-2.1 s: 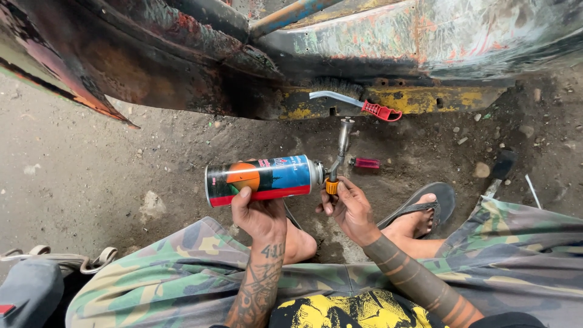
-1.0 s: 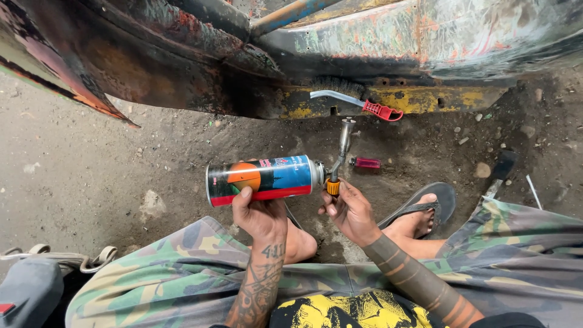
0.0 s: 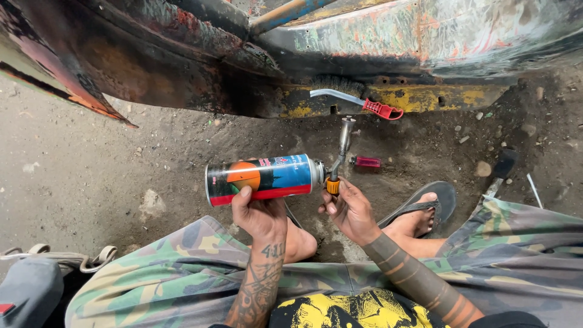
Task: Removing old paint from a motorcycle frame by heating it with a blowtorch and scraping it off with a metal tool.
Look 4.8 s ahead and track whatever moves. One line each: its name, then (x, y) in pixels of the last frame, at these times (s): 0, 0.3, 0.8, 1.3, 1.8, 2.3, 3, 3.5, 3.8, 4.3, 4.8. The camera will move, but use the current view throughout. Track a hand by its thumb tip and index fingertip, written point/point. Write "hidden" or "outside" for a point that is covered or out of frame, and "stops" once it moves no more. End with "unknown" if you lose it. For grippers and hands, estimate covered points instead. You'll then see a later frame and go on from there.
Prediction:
left hand: (242, 190)/(240, 168) (243, 189)/(241, 167) (250, 187)/(246, 165) (249, 186)/(245, 166) (245, 186)/(241, 165) (249, 185)/(243, 160) (256, 186)/(254, 170) (254, 188)/(253, 169) (248, 192)/(241, 167) stops
right hand: (344, 183)/(328, 180) (344, 183)/(329, 178) (355, 162)/(343, 162) (363, 169)/(359, 136) (359, 173)/(357, 132) (356, 170)/(353, 129) (359, 176)/(354, 136) (363, 175)/(359, 138) (361, 177)/(358, 142) (366, 174)/(364, 138) (384, 151)/(383, 148)

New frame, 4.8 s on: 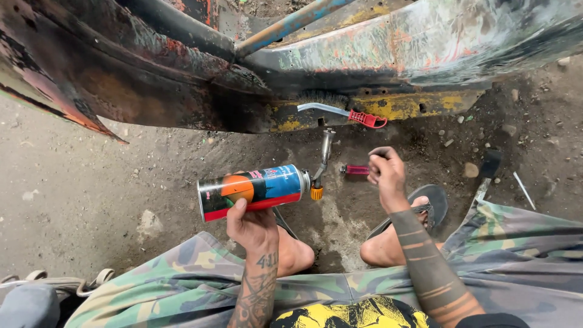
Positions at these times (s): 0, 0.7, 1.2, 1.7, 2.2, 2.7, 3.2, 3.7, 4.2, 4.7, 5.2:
butane canister with blowtorch head: (261, 190) (262, 191) (260, 191) (269, 177) (314, 174) (327, 218) (311, 222) (291, 207) (294, 210) stops
left hand: (237, 200)/(235, 179) (238, 205)/(236, 183) (234, 204)/(232, 180) (244, 191)/(248, 169) (254, 209)/(278, 178) (281, 256)/(305, 208) (281, 265)/(295, 211) (255, 238)/(243, 200) (272, 239)/(245, 208) (274, 237)/(249, 209) (276, 240)/(250, 210)
right hand: (372, 157)/(371, 153) (313, 200)/(316, 194) (320, 194)/(312, 194) (337, 178)/(327, 176) (390, 172)/(381, 170) (393, 176)/(375, 174) (368, 180)/(347, 179) (354, 196)/(338, 197) (354, 194)/(345, 199) stops

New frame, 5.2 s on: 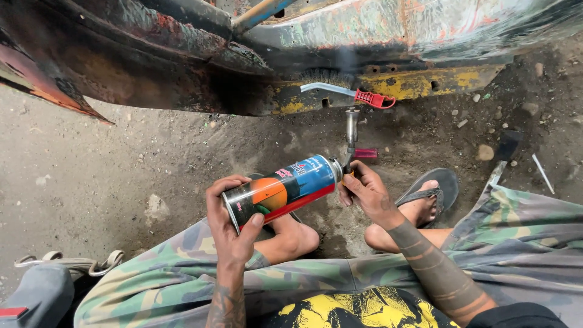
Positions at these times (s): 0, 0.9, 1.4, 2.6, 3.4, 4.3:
butane canister with blowtorch head: (290, 188) (289, 190) (289, 190) (288, 189) (286, 187) (275, 188)
left hand: (266, 216)/(241, 187) (263, 218)/(238, 187) (264, 219)/(239, 188) (263, 219)/(238, 188) (261, 218)/(236, 187) (251, 217)/(222, 187)
right hand: (348, 173)/(341, 179) (354, 174)/(339, 176) (355, 175)/(338, 173) (354, 174)/(338, 170) (353, 174)/(337, 171) (357, 156)/(360, 144)

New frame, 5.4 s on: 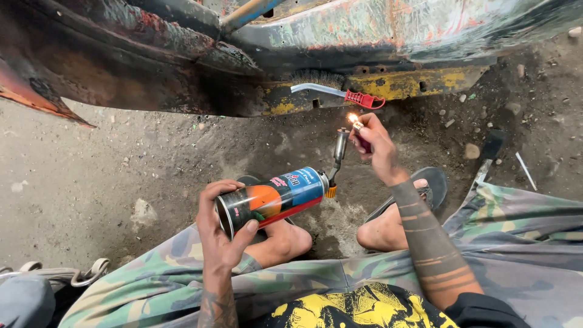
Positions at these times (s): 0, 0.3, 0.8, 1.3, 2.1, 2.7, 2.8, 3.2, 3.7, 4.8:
butane canister with blowtorch head: (283, 195) (281, 194) (279, 193) (284, 197) (269, 190) stops
pink disposable lighter: (362, 138) (361, 140) (360, 139) (359, 138) (338, 175) (339, 176) (339, 177) (339, 175) (339, 175) (341, 180)
left hand: (254, 224)/(234, 189) (251, 224)/(231, 188) (249, 224)/(228, 188) (252, 225)/(234, 189) (245, 216)/(219, 187) stops
right hand: (362, 131)/(355, 127) (362, 133)/(359, 128) (356, 135)/(352, 146) (362, 135)/(359, 132) (322, 183)/(322, 173) (321, 180)/(317, 178) stops

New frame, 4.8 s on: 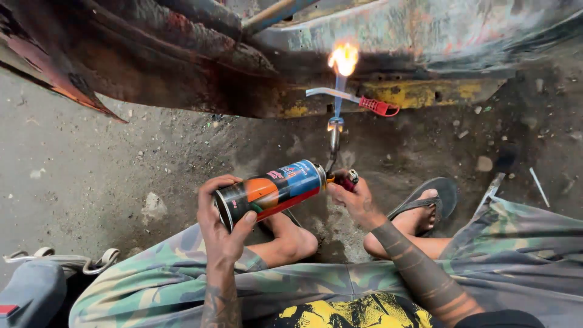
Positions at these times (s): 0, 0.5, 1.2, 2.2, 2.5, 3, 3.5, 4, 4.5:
butane canister with blowtorch head: (280, 189) (277, 174) (274, 178) (276, 179) (276, 179) (276, 180) (274, 178) (273, 178) (259, 165)
pink disposable lighter: (349, 180) (350, 171) (346, 169) (346, 170) (346, 170) (348, 171) (350, 170) (352, 169) (329, 146)
left hand: (258, 214)/(232, 186) (242, 193)/(227, 170) (245, 197)/(227, 175) (251, 203)/(229, 180) (252, 204)/(231, 180) (250, 202)/(230, 179) (246, 201)/(228, 179) (238, 199)/(225, 178) (223, 187)/(221, 183)
right hand: (327, 183)/(328, 180) (331, 167)/(334, 179) (323, 168)/(327, 180) (320, 171)/(327, 175) (321, 172)/(328, 174) (323, 173)/(329, 174) (323, 172)/(329, 172) (324, 166)/(330, 168) (304, 139)/(308, 143)

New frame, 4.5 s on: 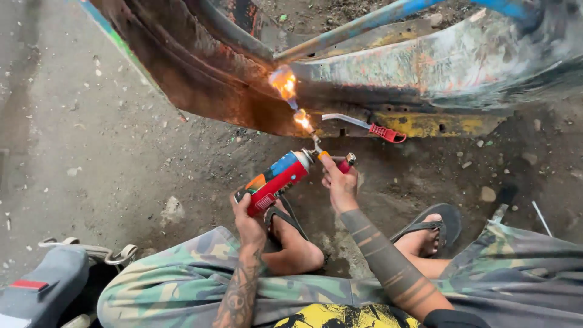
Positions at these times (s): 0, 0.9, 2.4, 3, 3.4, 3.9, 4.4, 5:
butane canister with blowtorch head: (281, 177) (309, 174) (320, 180) (319, 179) (312, 179) (297, 177) stops
pink disposable lighter: (346, 164) (371, 157) (354, 161) (354, 162) (366, 160) (351, 168) (345, 172) (346, 171)
left hand: (246, 194)/(244, 191) (277, 189)/(278, 184) (326, 215)/(317, 190) (324, 215)/(313, 188) (307, 214)/(293, 182) (284, 210)/(275, 174) stops
right hand: (323, 156)/(327, 161) (347, 148)/(350, 154) (327, 154)/(340, 155) (328, 154)/(340, 155) (344, 151)/(349, 156) (335, 162)/(334, 166) (330, 165)/(328, 171) (330, 165)/(329, 171)

